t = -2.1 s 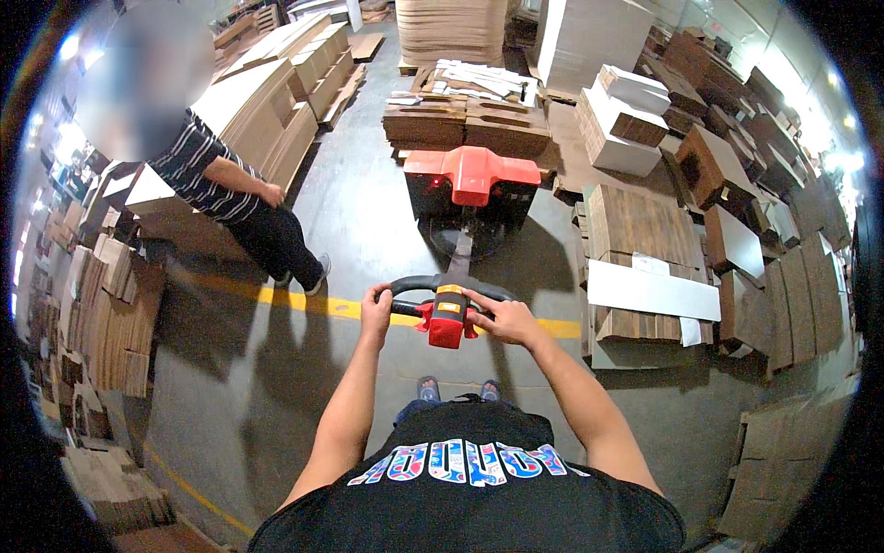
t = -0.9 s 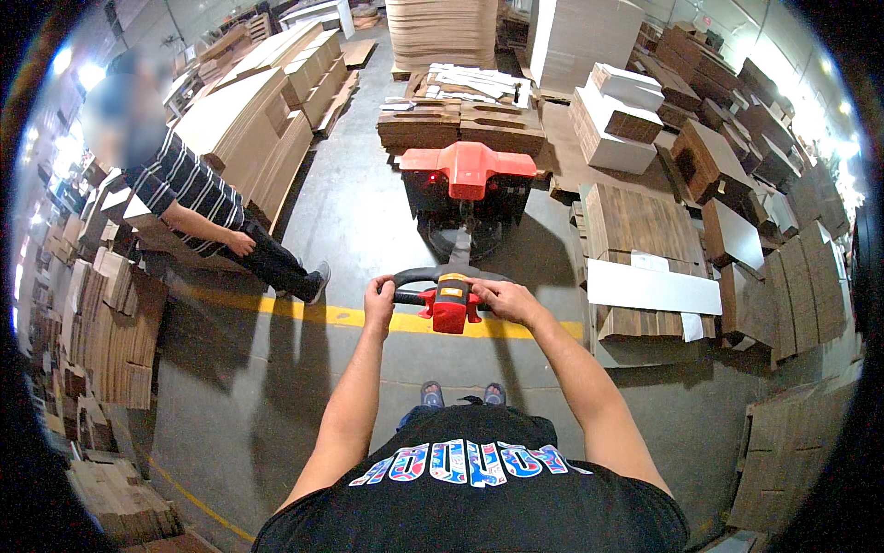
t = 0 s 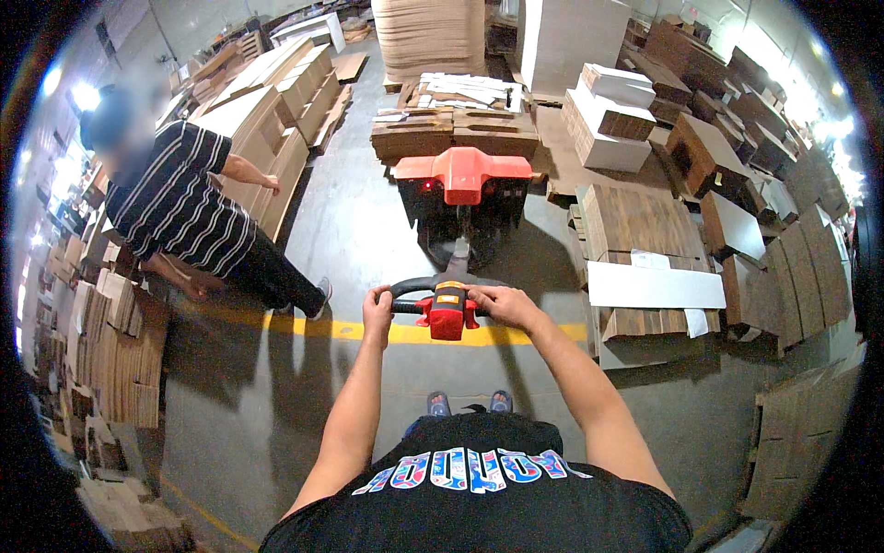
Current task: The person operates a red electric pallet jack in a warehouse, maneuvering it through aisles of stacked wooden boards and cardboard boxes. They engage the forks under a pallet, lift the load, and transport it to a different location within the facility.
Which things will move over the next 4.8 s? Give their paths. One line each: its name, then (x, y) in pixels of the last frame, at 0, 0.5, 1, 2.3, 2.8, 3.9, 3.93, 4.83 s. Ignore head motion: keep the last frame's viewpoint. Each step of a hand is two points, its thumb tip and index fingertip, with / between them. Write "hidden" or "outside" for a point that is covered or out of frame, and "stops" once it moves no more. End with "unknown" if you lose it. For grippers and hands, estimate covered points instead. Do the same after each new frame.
red electric pallet jack: (463, 194) (462, 192) (463, 189) (501, 184) (501, 179) (493, 181) (492, 181) (468, 193)
left hand: (388, 292)/(389, 288) (389, 291)/(391, 287) (391, 291)/(393, 287) (471, 263)/(469, 261) (475, 253)/(470, 251) (462, 262)/(460, 260) (465, 262)/(463, 260) (348, 294)/(348, 287)
right hand: (471, 295)/(467, 288) (471, 294)/(465, 287) (473, 293)/(467, 285) (563, 261)/(546, 252) (562, 242)/(545, 247) (552, 290)/(537, 256) (553, 292)/(538, 256) (408, 354)/(426, 341)

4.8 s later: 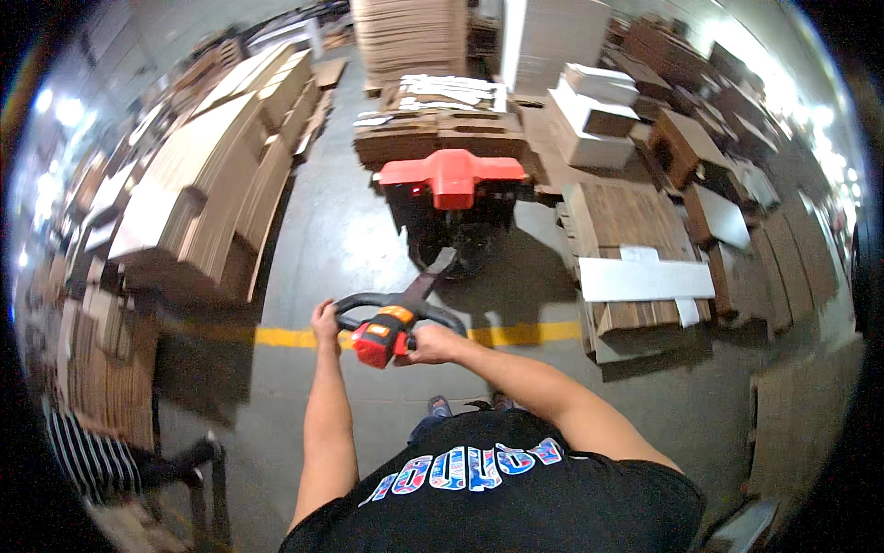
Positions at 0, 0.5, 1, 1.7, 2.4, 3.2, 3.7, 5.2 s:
red electric pallet jack: (453, 198) (434, 208) (394, 184) (399, 173) (407, 202) (364, 254) (338, 284) (327, 329)
pallet of die-cut cardboard with white strips: (441, 120) (437, 120) (422, 115) (432, 111) (439, 126) (443, 143) (470, 161) hidden
left hand: (335, 304)/(334, 297) (278, 314)/(278, 303) (249, 282)/(255, 277) (245, 273)/(264, 279) (337, 456)/(335, 456) outside outside outside
right hand: (400, 363)/(417, 349) (323, 388)/(346, 377) (293, 344)/(312, 333) (290, 315)/(308, 306) (279, 352)/(300, 344) (246, 477)/(263, 463) (274, 528)/(283, 507) outside

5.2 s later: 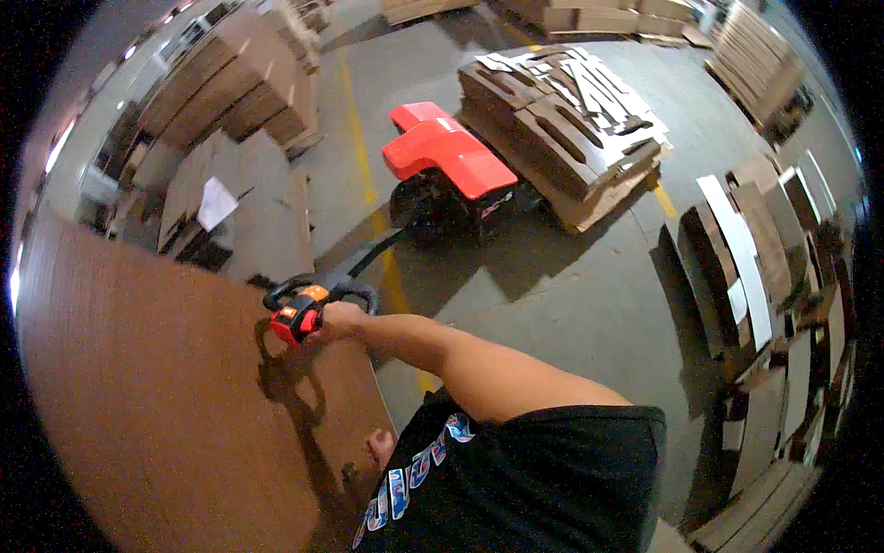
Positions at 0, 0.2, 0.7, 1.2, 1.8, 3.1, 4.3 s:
red electric pallet jack: (439, 170) (423, 168) (415, 174) (412, 208) (386, 230) (384, 295) (364, 271)
pallet of die-cut cardboard with white strips: (564, 127) (546, 123) (540, 129) (535, 154) (480, 155) (452, 198) (391, 182)
left hand: (391, 423)/(384, 421) (385, 422)/(377, 419) (320, 383)/(304, 377) (305, 372)/(291, 354) (304, 360)/(307, 352) (259, 393)/(265, 393) (234, 244)/(247, 244)
right hand: (317, 331)/(336, 317) (310, 335)/(330, 319) (326, 342)/(338, 327) (351, 379)/(359, 358) (373, 399)/(367, 376) (298, 442)/(335, 439) (237, 309)/(262, 330)

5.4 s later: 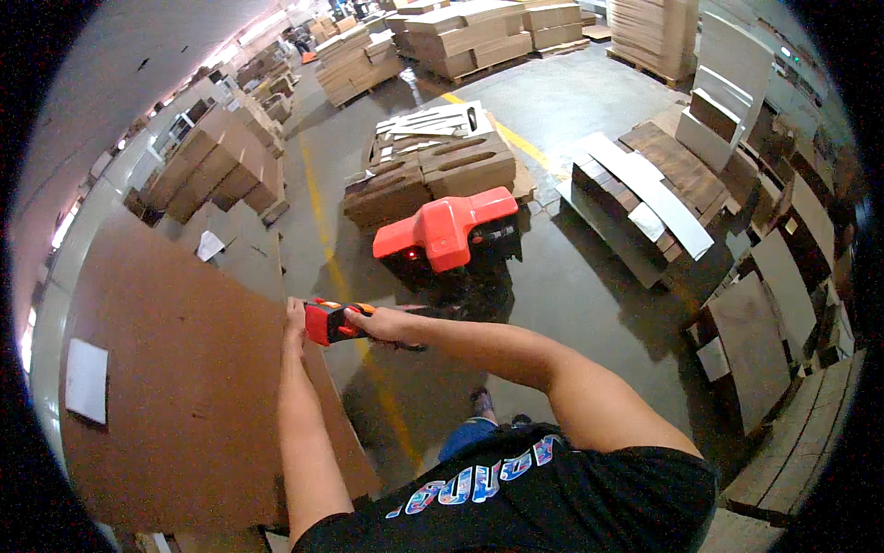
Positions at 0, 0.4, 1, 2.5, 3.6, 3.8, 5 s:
red electric pallet jack: (447, 245) (435, 188) (423, 146) (372, 81) (379, 74) (358, 87) (334, 95)
pallet of die-cut cardboard with white strips: (430, 160) (401, 122) (391, 100) (337, 46) (356, 30) (329, 45) (302, 60)
left hand: (295, 300)/(307, 303) (360, 244)/(365, 256) (378, 193)/(382, 206) (364, 119)/(372, 126) (349, 125)/(358, 131) (336, 139)/(344, 145) (325, 157)/(331, 161)
right hand: (340, 310)/(362, 336) (412, 225)/(447, 251) (426, 161)/(453, 178) (390, 78)/(411, 89) (380, 82)/(400, 94) (365, 94)/(386, 104) (355, 116)/(373, 121)

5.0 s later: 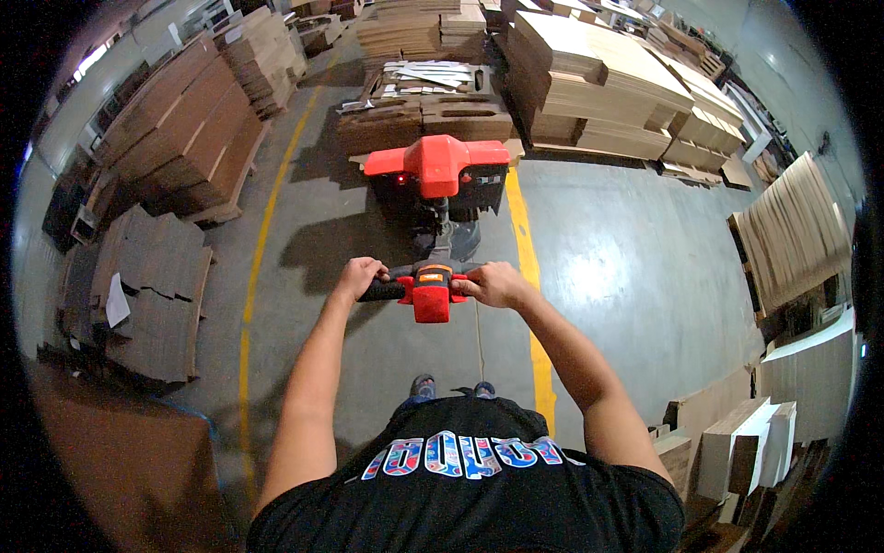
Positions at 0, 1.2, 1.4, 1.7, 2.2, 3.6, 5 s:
red electric pallet jack: (438, 181) (441, 184) (443, 185) (441, 184) (444, 187) (445, 192) (450, 194)
right hand: (457, 288)/(473, 289) (463, 260)/(459, 285) (464, 260)/(468, 288) (463, 261)/(475, 293) (464, 262)/(472, 291) stops

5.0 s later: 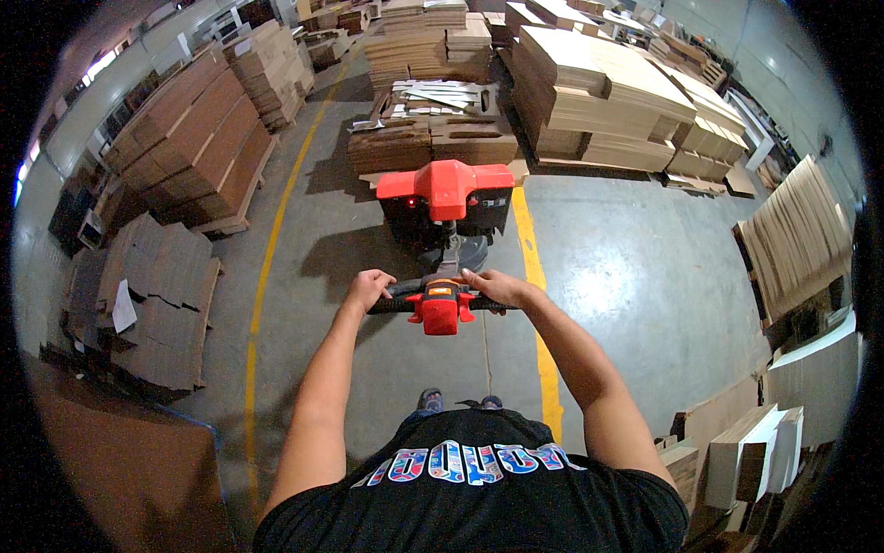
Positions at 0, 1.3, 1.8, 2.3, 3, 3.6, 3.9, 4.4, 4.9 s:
red electric pallet jack: (446, 203) (443, 202) (442, 203) (447, 199) (445, 190) (437, 204) (448, 175) (454, 182) (440, 200)
left hand: (389, 278)/(392, 282) (390, 279)/(393, 283) (388, 278)/(391, 283) (392, 277)/(395, 281) (388, 271)/(391, 276) (389, 289)/(391, 293) (392, 254)/(395, 258) (396, 267)/(400, 273) (388, 285)/(391, 289)
right hand: (463, 273)/(459, 283) (463, 273)/(458, 282) (459, 274)/(465, 294) (463, 272)/(475, 296) (460, 271)/(461, 281) (455, 282)/(464, 299) (467, 257)/(475, 275) (474, 268)/(485, 290) (462, 289)/(473, 304)

